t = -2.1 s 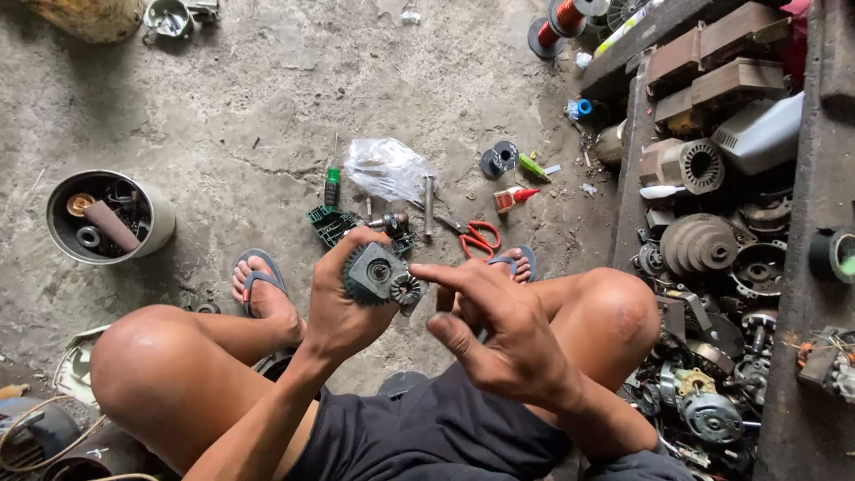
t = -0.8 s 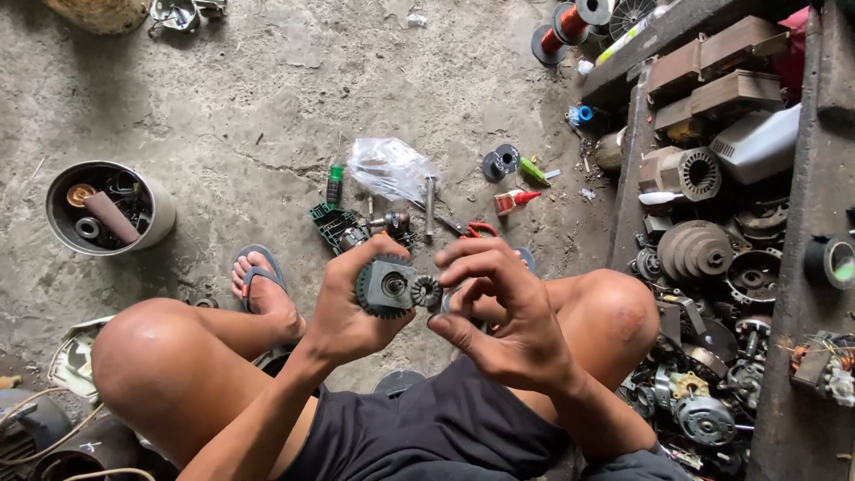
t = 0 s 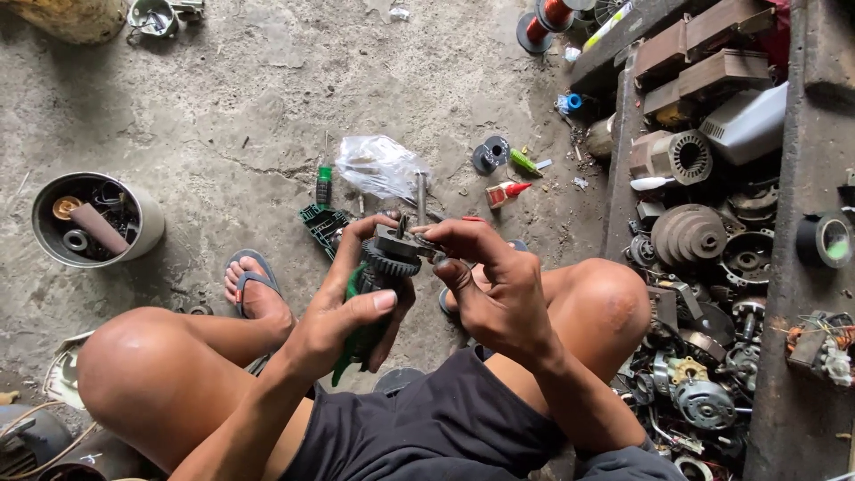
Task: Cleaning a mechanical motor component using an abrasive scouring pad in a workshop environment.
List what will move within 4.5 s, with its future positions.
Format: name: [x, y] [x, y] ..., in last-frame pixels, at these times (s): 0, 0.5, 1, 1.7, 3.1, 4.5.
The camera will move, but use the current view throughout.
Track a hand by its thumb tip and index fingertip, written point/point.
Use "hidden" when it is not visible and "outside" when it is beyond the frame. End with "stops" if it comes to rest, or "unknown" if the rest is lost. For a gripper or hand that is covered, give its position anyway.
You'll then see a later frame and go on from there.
motor armature with fan and gear plate: [386, 263] [373, 269] [367, 244] [370, 263] [383, 270] [399, 258]
green scouring pad: [358, 334] [357, 327] [366, 277] [424, 255] [460, 212] [439, 213]
left hand: [387, 297]/[394, 219] [334, 214]/[386, 214] [337, 216]/[359, 206] [371, 239]/[383, 227] [358, 217]/[378, 236] [369, 219]/[384, 232]
right hand: [431, 256]/[423, 236] [395, 292]/[422, 201] [366, 300]/[370, 281] [397, 254]/[408, 229] [432, 193]/[430, 199] [408, 227]/[412, 222]

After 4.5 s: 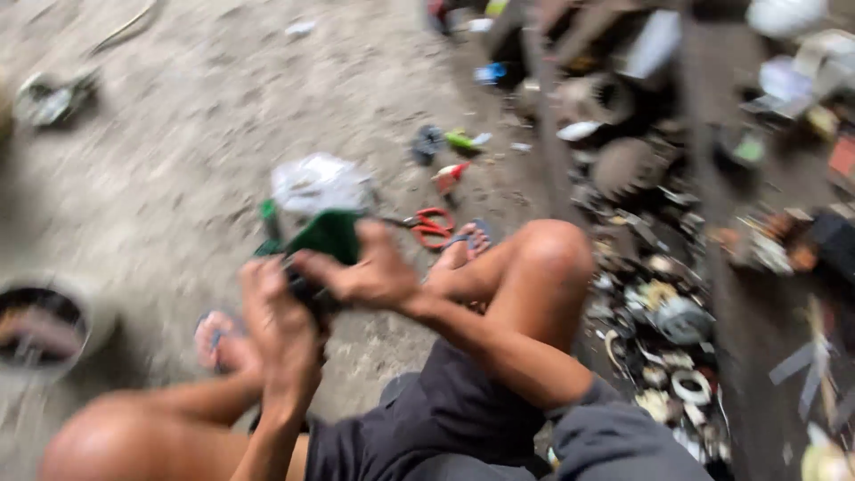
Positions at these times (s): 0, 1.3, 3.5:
motor armature with fan and gear plate: [311, 290] [281, 305] hidden
left hand: [263, 263]/[291, 268] [266, 296]/[289, 286] unknown
right hand: [300, 260]/[304, 254] [283, 246]/[300, 242] unknown

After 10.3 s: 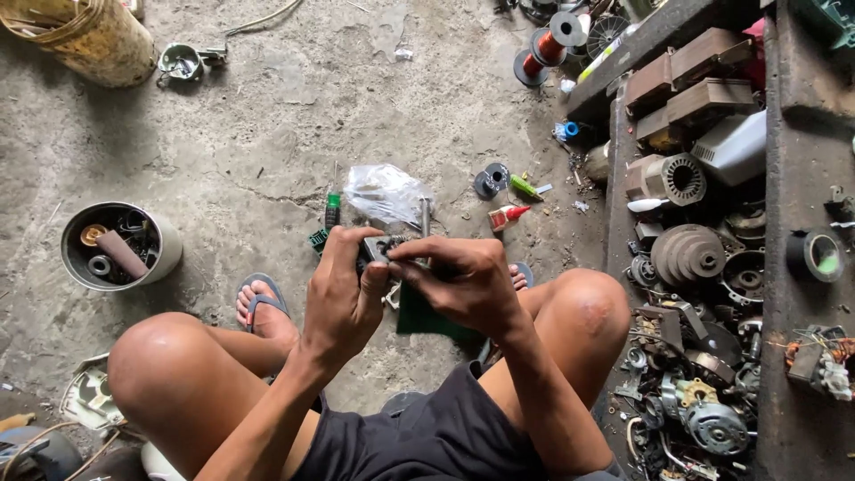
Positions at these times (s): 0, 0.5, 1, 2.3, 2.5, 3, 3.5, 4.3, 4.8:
motor armature with fan and gear plate: [379, 254] [375, 257] [369, 267] [369, 258] [349, 268] [345, 269] [326, 260] [411, 259] [424, 262]
green scouring pad: [427, 311] [414, 316] [419, 303] [430, 321] [419, 323] [448, 304] [498, 261] [457, 267] [486, 279]
left hand: [385, 265]/[383, 233] [352, 263]/[375, 238] [331, 228]/[375, 231] [327, 252]/[361, 231] [290, 236]/[338, 226] [275, 220]/[358, 242] [285, 218]/[323, 217] [412, 292]/[402, 216] [402, 309]/[410, 266]
right hand: [396, 266]/[389, 256] [396, 258]/[397, 250] [400, 235]/[407, 219] [386, 254]/[384, 257] [399, 249]/[396, 270] [421, 237]/[429, 246] [469, 236]/[480, 216] [422, 284]/[423, 230] [446, 263]/[442, 237]

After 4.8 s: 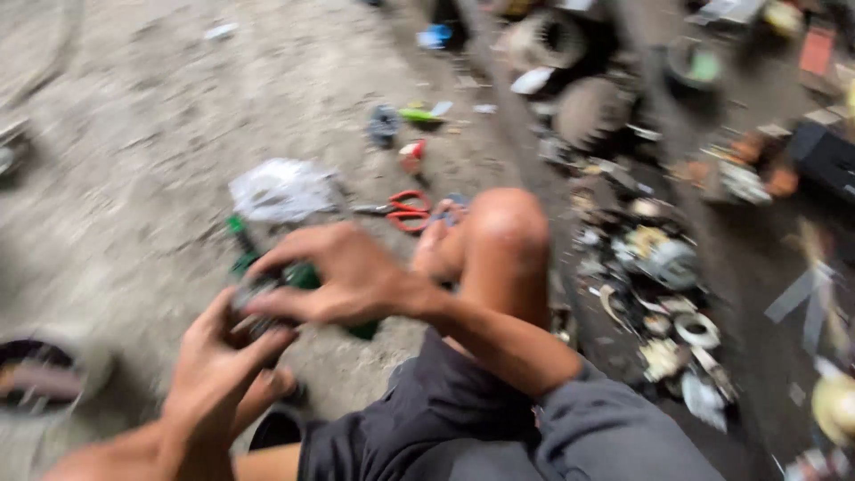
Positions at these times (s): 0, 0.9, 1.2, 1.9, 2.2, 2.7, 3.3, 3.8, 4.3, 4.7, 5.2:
motor armature with fan and gear plate: [263, 305] [218, 310] [210, 315] [213, 314] [187, 310] [160, 312] [157, 337] [214, 205] [160, 306] [190, 224] [194, 206]
green scouring pad: [327, 297] [315, 319] [310, 324] [316, 321] [314, 342] [299, 363] [299, 367] [311, 309] [283, 368] [300, 323] [297, 312]
left hand: [276, 355]/[272, 303] [226, 335]/[215, 317] [223, 346]/[205, 318] [221, 339]/[179, 300] [152, 327]/[108, 303] [190, 333]/[87, 288] [110, 340]/[125, 277] [7, 390]/[62, 309] [182, 332]/[123, 287] [19, 384]/[117, 355] outside/[123, 319]
right hand: [263, 310]/[253, 278] [245, 277]/[242, 256] [237, 283]/[236, 260] [239, 272]/[243, 265] [241, 274]/[242, 278] [195, 316]/[220, 330] [221, 321]/[229, 311] [270, 247]/[263, 220] [216, 310]/[207, 275] [253, 247]/[242, 212] [261, 243]/[255, 204]

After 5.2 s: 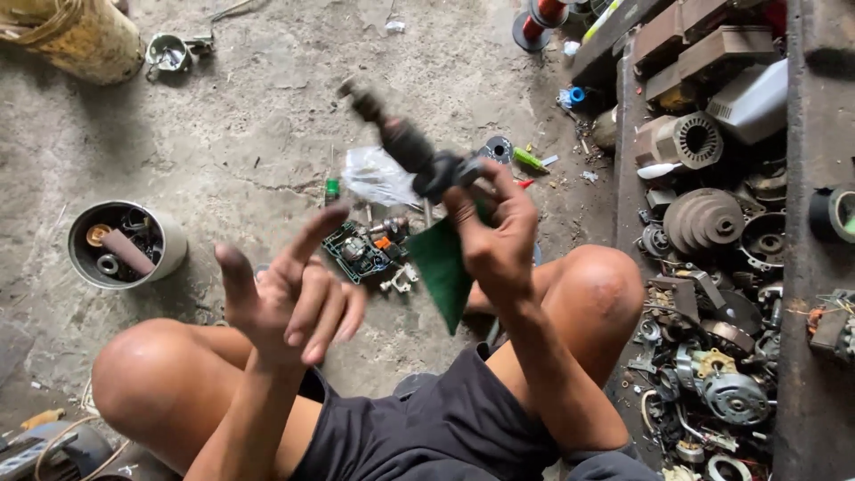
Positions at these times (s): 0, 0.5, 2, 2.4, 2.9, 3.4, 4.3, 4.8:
motor armature with fan and gear plate: [407, 146] [337, 256] [356, 213] [350, 214] [359, 205] [373, 214] [311, 263] [349, 273]
green scouring pad: [442, 267] [418, 334] [417, 307] [415, 308] [417, 303] [422, 304] [423, 269] [419, 285]
left hand: [218, 248]/[334, 210] [213, 227]/[331, 176] [235, 215]/[329, 178] [241, 217]/[334, 181] [221, 220]/[297, 204] [245, 246]/[296, 193] [356, 257]/[334, 233] [387, 265]/[366, 242]
right hand: [443, 197]/[451, 164] [392, 273]/[397, 230] [394, 239]/[406, 198] [394, 252]/[406, 206] [402, 232]/[411, 189] [412, 237]/[422, 190] [432, 229]/[446, 214] [412, 244]/[430, 231]

